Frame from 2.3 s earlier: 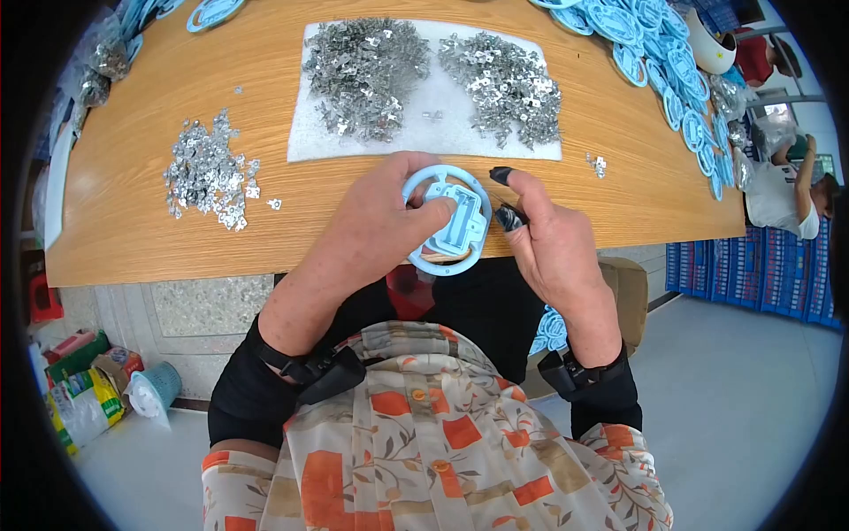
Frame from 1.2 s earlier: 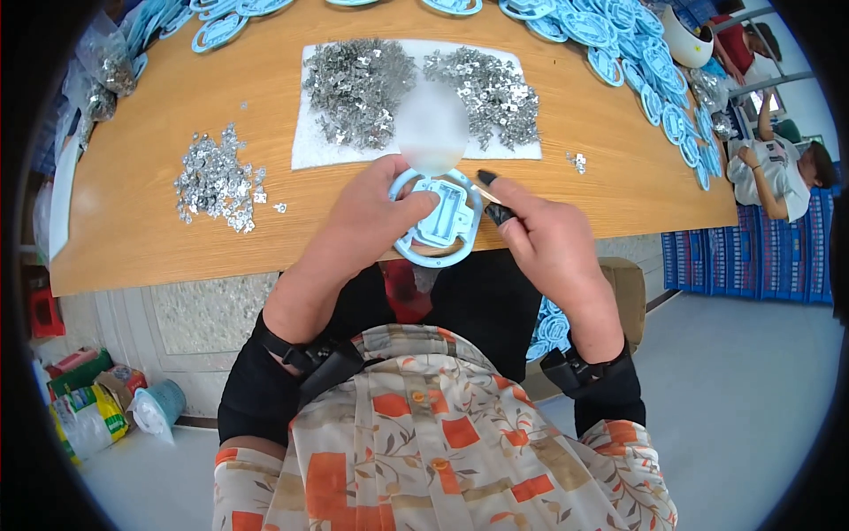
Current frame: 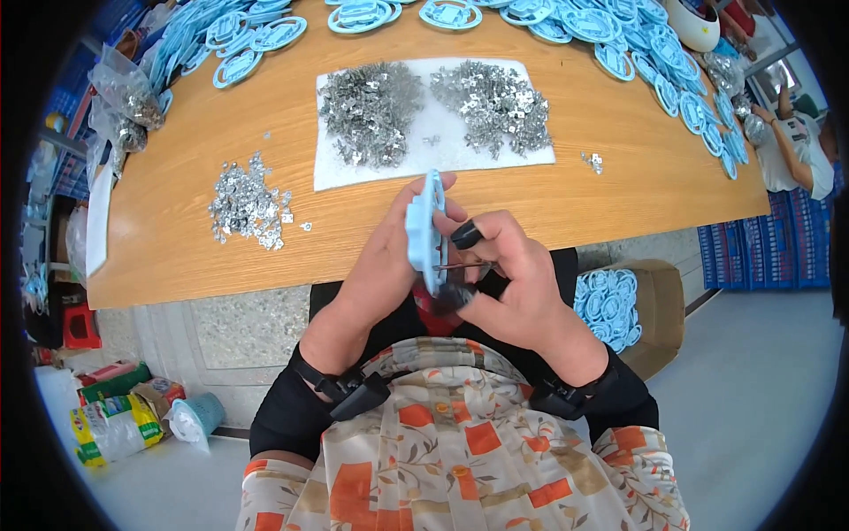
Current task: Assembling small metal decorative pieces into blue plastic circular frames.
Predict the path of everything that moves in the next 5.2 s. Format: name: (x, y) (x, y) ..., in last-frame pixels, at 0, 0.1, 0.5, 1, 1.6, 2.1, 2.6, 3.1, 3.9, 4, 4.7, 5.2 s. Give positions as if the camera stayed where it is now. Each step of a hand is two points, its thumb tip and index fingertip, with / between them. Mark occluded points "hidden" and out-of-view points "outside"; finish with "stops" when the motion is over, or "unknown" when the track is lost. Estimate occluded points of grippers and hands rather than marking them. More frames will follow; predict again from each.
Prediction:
blue plastic circular frame: (428, 234) (453, 237) (441, 259) (396, 292) (322, 337) (360, 292) (401, 284) (402, 271) (405, 227) (403, 224) (396, 213) (391, 212)
small thin screwdriver: (467, 265) (488, 259) (501, 228) (426, 169) (347, 252) (460, 247) (476, 227) (431, 212) (502, 212) (505, 196) (509, 179) (499, 183)
small silver metal plate: (306, 226) (306, 226) (306, 226) (306, 226) hidden hidden (421, 232) hidden hidden hidden hidden hidden
left hand: (433, 208)/(450, 184) (437, 215)/(443, 183) (437, 233)/(448, 202) (402, 264)/(418, 245) (324, 320)/(341, 300) (359, 247)/(374, 252) (404, 240)/(415, 248) (398, 241)/(390, 242) (387, 218)/(390, 184) (385, 213)/(387, 181) (377, 198)/(385, 168) (370, 196)/(380, 168)
right hand: (458, 291)/(458, 230) (465, 296)/(477, 229) (487, 262)/(479, 214) (418, 179)/(408, 160) (368, 255)/(353, 240) (449, 256)/(445, 238) (450, 242)/(445, 222) (442, 250)/(440, 241) (492, 245)/(487, 229) (484, 230)/(481, 220) (485, 204)/(488, 204) (478, 207)/(481, 207)

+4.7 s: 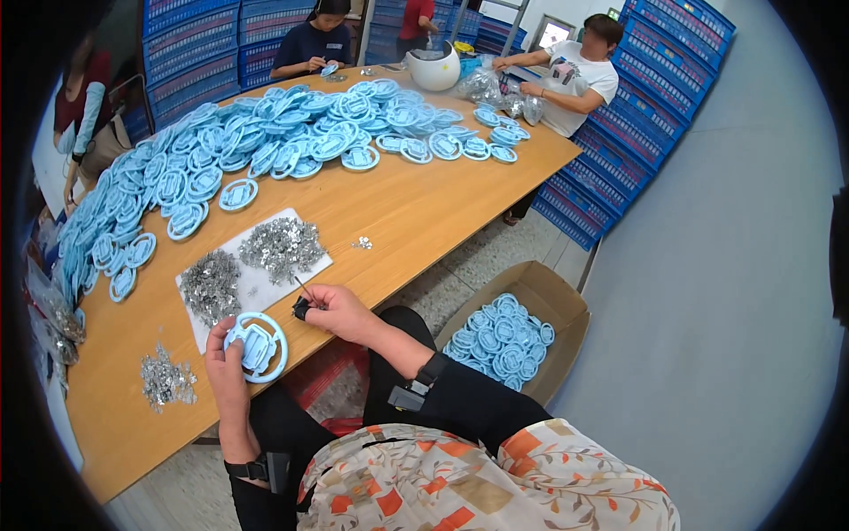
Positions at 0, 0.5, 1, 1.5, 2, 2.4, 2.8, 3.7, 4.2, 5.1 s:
blue plastic circular frame: (255, 348) (253, 350) (249, 356) (248, 372) (259, 339) (263, 355) (268, 355) stops
small thin screwdriver: (305, 289) (302, 296) (298, 305) (314, 330) (307, 298) (290, 302) (291, 303) (268, 338) (268, 318) (283, 339)
left hand: (238, 342)/(235, 321) (235, 344)/(234, 324) (232, 353)/(228, 334) (228, 371)/(223, 352) (244, 340)/(231, 320) (250, 346)/(250, 323) (253, 343)/(258, 328) stops
right hand: (299, 313)/(303, 312) (297, 317)/(301, 317) (300, 328)/(299, 323) (314, 343)/(304, 334) (307, 329)/(300, 323) (298, 334)/(291, 330) (291, 328)/(283, 317) (277, 343)/(271, 332) (289, 323)/(272, 311) (297, 340)/(276, 330)

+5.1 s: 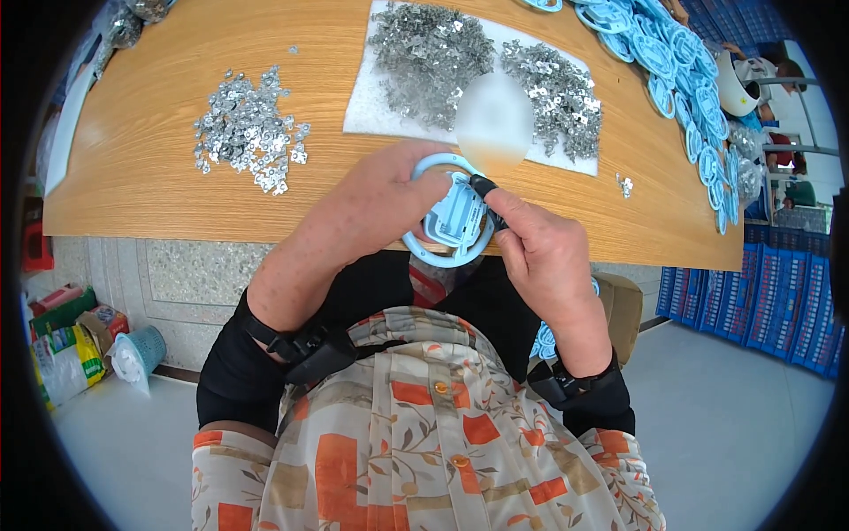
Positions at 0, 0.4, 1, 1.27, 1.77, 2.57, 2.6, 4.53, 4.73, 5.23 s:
blue plastic circular frame: (448, 211) (449, 212) (445, 200) (468, 207) (509, 232) (456, 208) (457, 210) (432, 215) (431, 206) (422, 230)
small thin screwdriver: (488, 212) (490, 211) (505, 194) (555, 218) (592, 202) (562, 209) (557, 208) (519, 166) (524, 159) hidden
left hand: (450, 183)/(458, 168) (450, 185)/(459, 171) (433, 175)/(447, 152) (444, 178)/(458, 152) (478, 188)/(492, 159) (475, 192)/(501, 192) (476, 191)/(502, 194) (399, 201)/(434, 157) (398, 191)/(430, 145) (396, 214)/(426, 163)
right hand: (503, 229)/(492, 196) (504, 224)/(494, 201) (520, 219)/(513, 180) (548, 222)/(541, 194) (559, 217)/(547, 205) (526, 223)/(527, 205) (521, 224)/(524, 205) (510, 167)/(512, 150) (512, 164)/(516, 139) unknown

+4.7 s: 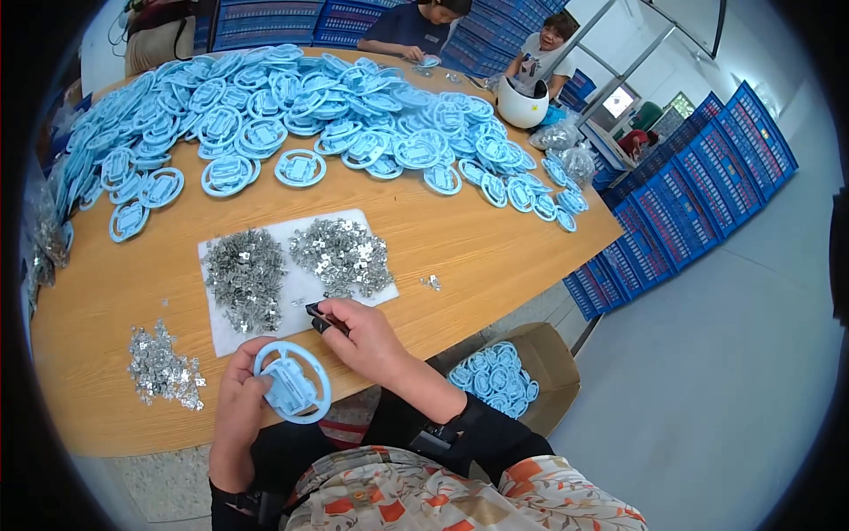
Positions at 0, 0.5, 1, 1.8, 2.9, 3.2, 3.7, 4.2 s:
blue plastic circular frame: (292, 382) (292, 400) (297, 427) (267, 464) (266, 435) (263, 435) (254, 412) (242, 402)
small thin screwdriver: (332, 321) (553, 95) (415, 202) (239, 373) hidden hidden hidden (274, 313)
small silver metal plate: hidden hidden hidden (222, 381) hidden hidden hidden (248, 345)
left hand: (267, 382)/(272, 343) (272, 398)/(274, 356) (283, 425)/(285, 384) (254, 452)/(258, 421) (236, 392)/(243, 389) (242, 389)/(246, 395) (253, 374)/(255, 368) (241, 359)/(242, 359)
right hand: (325, 329)/(319, 311) (536, 109)/(537, 76) (300, 301)/(285, 288) (242, 376)/(227, 366) (259, 374)/(247, 366) (259, 377)/(254, 373) (273, 360)/(269, 359) (268, 344)/(262, 343)

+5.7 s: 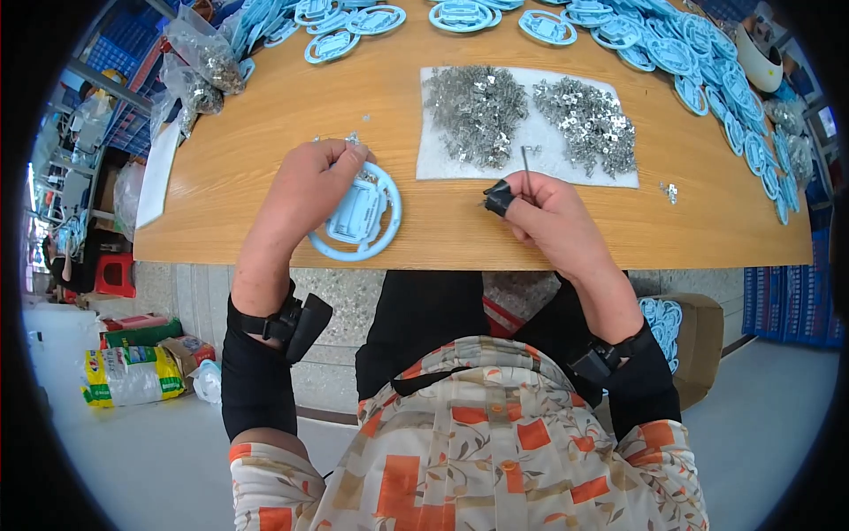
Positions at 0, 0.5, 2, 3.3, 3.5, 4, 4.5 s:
blue plastic circular frame: (354, 211) (501, 245) (514, 250) (516, 242) (517, 234) (510, 219) (447, 224)
small thin screwdriver: (527, 174) (581, 210) (529, 243) (566, 226) (542, 232) (541, 217) (470, 206)
small silver metal plate: (484, 200) (531, 234) hidden hidden hidden hidden hidden
left hand: (362, 155)/(359, 170) (493, 211)/(505, 197) (516, 233)/(522, 214) (514, 229)/(520, 204) (518, 229)/(514, 191) (503, 211)/(489, 171) (434, 213)/(433, 184)
right hand: (499, 206)/(495, 202) (551, 245)/(540, 239) (548, 240)/(544, 223) (573, 242)/(568, 204) (565, 257)/(554, 215) (550, 228)/(537, 194) (500, 219)/(474, 187)

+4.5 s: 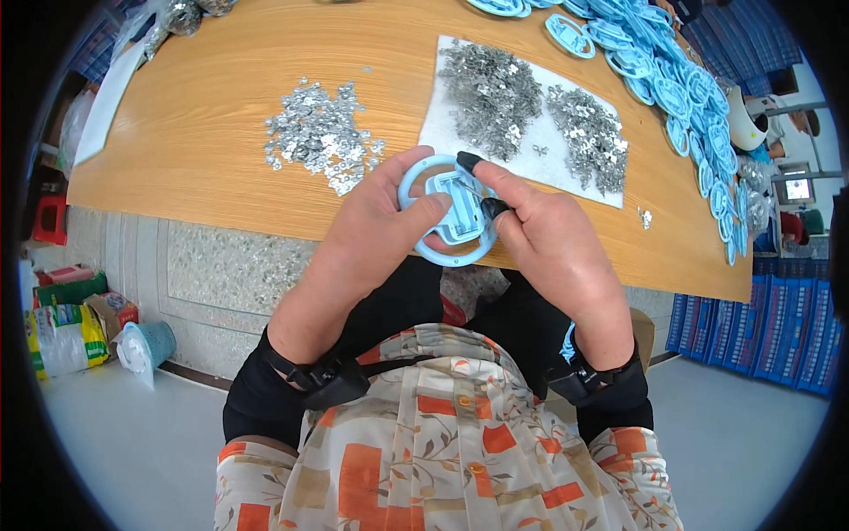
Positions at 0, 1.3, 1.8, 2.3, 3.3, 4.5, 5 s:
blue plastic circular frame: (450, 210) (412, 250) (431, 243) (432, 232) (468, 269) (506, 248) (497, 242)
small thin screwdriver: (478, 195) (420, 139) (494, 121) (579, 159) (538, 137) (584, 207) (580, 192)
small silver metal plate: hidden (412, 145) (427, 166) (441, 187) (441, 187) (545, 196) (552, 203)
left hand: (444, 195)/(437, 161) (402, 244)/(403, 190) (411, 228)/(415, 174) (417, 216)/(419, 165) (455, 265)/(483, 221) (532, 199)/(532, 208) (513, 196)/(516, 198)
right hand: (509, 216)/(485, 175) (443, 153)/(421, 130) (512, 144)/(492, 119) (569, 167)/(570, 150) (540, 164)/(542, 147) (555, 211)/(554, 191) (557, 225)/(557, 208)

